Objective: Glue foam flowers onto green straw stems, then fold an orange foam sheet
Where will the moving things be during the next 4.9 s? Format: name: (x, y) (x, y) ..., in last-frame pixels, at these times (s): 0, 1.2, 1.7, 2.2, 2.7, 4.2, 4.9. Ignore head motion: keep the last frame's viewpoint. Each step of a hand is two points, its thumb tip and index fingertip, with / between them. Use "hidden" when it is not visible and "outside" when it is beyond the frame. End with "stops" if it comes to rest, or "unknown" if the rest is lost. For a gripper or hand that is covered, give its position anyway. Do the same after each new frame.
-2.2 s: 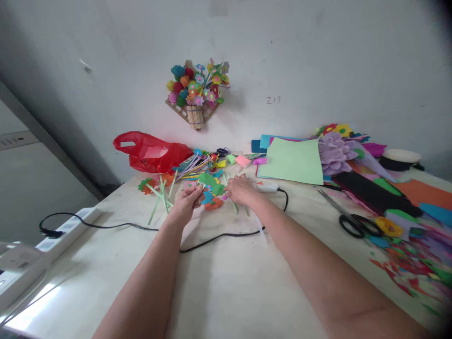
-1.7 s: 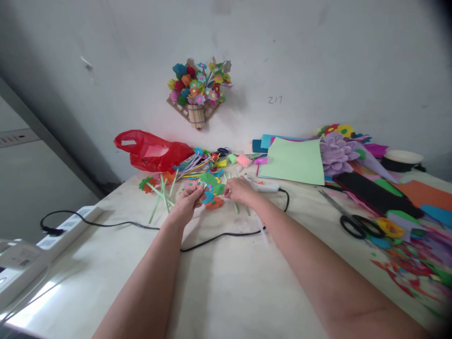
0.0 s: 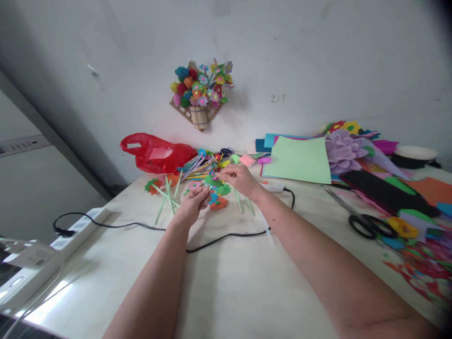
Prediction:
green foam flower: (213, 182) (210, 184) (201, 177) (203, 178) (211, 179) stops
left hand: (211, 189)/(206, 197) (210, 189)/(207, 196) (207, 183)/(203, 190) (206, 183)/(201, 192) (214, 182)/(209, 190) (219, 184)/(214, 192) (217, 186)/(214, 191)
right hand: (216, 174)/(216, 180) (215, 180)/(211, 183) (218, 185)/(207, 175) (216, 189)/(202, 177) (218, 180)/(211, 174) (219, 179)/(213, 175) (220, 178)/(217, 174)

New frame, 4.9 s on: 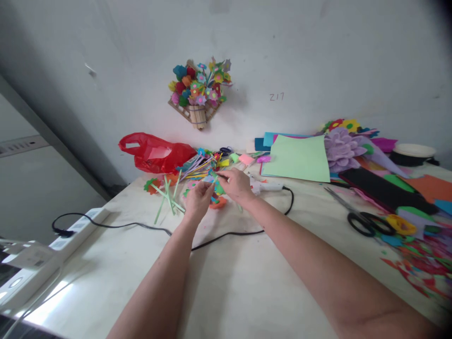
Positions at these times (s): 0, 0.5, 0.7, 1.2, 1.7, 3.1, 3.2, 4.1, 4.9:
green foam flower: (213, 178) (208, 179) (204, 181) (207, 183) (202, 182) (213, 177) (216, 177) (226, 162) (212, 155)
green straw stem: (213, 183) (206, 182) (201, 177) hidden hidden (210, 182) (210, 184) (220, 178) (208, 183)
left hand: (216, 186)/(214, 190) (206, 182)/(204, 196) (201, 183)/(195, 197) (206, 192)/(200, 200) (202, 181)/(200, 193) (211, 186)/(210, 194) (212, 186)/(210, 195) (218, 187)/(217, 193) (211, 182)/(211, 189)
right hand: (220, 177)/(216, 174) (220, 169)/(214, 170) (216, 172)/(210, 172) (210, 175)/(206, 172) (223, 161)/(218, 167) (217, 172)/(214, 173) (221, 167)/(220, 172) (226, 162)/(224, 170) (255, 148)/(248, 156)

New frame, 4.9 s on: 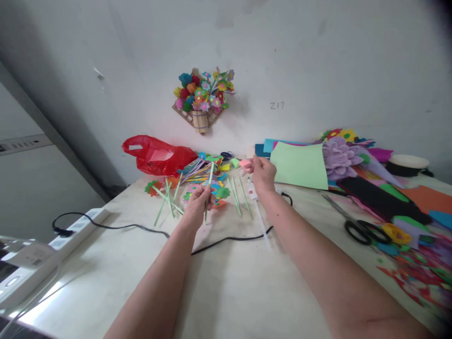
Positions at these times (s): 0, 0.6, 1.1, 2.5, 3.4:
green foam flower: (214, 160) (217, 160) (221, 163) (223, 165) (229, 169)
green straw stem: (209, 186) (211, 183) (215, 182) (215, 182) (221, 186)
left hand: (212, 186)/(212, 193) (213, 187)/(214, 193) (216, 188)/(215, 196) (215, 189)/(214, 197) (220, 192)/(218, 201)
right hand: (255, 155)/(249, 162) (281, 154)/(273, 155) (234, 166)/(236, 163) (245, 161)/(244, 167) (227, 171)/(225, 167)

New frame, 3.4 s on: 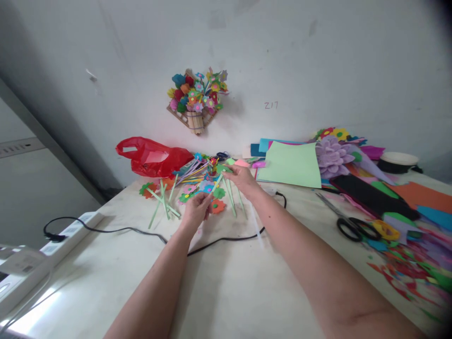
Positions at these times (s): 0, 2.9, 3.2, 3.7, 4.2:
green foam flower: (223, 169) (146, 186) (147, 186) (145, 189) (143, 191)
green straw stem: (215, 186) (158, 197) (158, 197) (158, 198) hidden
left hand: (214, 193)/(212, 202) (163, 196)/(159, 202) (167, 200)/(164, 205) (168, 204)/(151, 193) (181, 195)/(178, 195)

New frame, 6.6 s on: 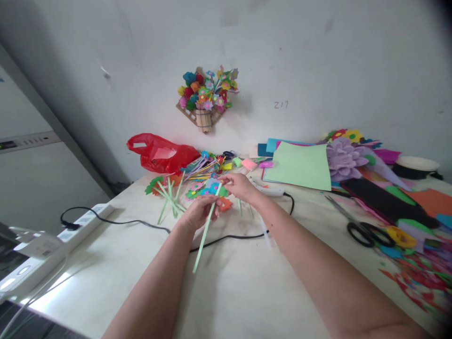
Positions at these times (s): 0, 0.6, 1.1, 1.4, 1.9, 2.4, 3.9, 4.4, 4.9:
green straw stem: (207, 226) (209, 229) (216, 226) (214, 227) (217, 226) (210, 223) stops
white hot glue gun: (268, 190) (268, 190) (268, 190) (268, 190) (261, 192) (258, 191) (247, 171) stops
left hand: (218, 197)/(221, 205) (218, 195)/(216, 200) (220, 191)/(220, 196) (221, 192)/(220, 195) (219, 193)/(218, 190) (218, 191)/(214, 191) (222, 196)/(219, 202) stops
right hand: (224, 187)/(216, 181) (221, 187)/(217, 188) (218, 187)/(222, 190) (223, 186)/(219, 185) (268, 190)/(266, 183) (267, 194)/(263, 189) (240, 182)/(250, 188) stops

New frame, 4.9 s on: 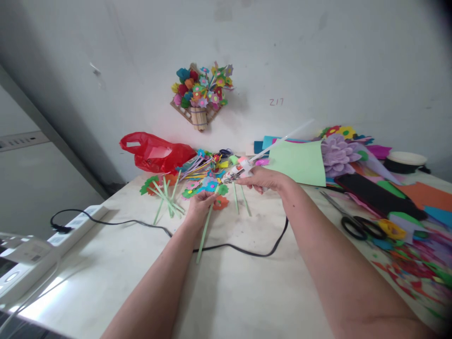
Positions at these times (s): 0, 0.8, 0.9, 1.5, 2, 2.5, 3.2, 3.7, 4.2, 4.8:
green straw stem: (206, 224) (206, 223) (206, 223) (197, 214) (184, 217) (183, 218) (177, 217) (180, 217) (183, 219) (191, 218)
white hot glue gun: (242, 169) (241, 170) (241, 170) (254, 181) (256, 188) stops
pink foam flower: (193, 186) (193, 186) (193, 186) (193, 186) (193, 186) (193, 186) (193, 186) (193, 186) (200, 188) (210, 192)
left hand: (219, 193)/(216, 199) (219, 193)/(216, 198) (219, 193)/(215, 198) (197, 185)/(196, 187) (185, 184)/(186, 185) (183, 185)/(183, 186) (173, 184)/(173, 188) (174, 187)/(174, 190) (178, 188)/(179, 190) (187, 188)/(188, 190)
right hand: (235, 183)/(247, 185) (237, 183)/(248, 185) (237, 183)/(248, 185) (260, 189)/(257, 182) (257, 182)/(254, 174) (218, 197)/(216, 196) (208, 195)/(207, 195) (198, 188)/(197, 189) unknown

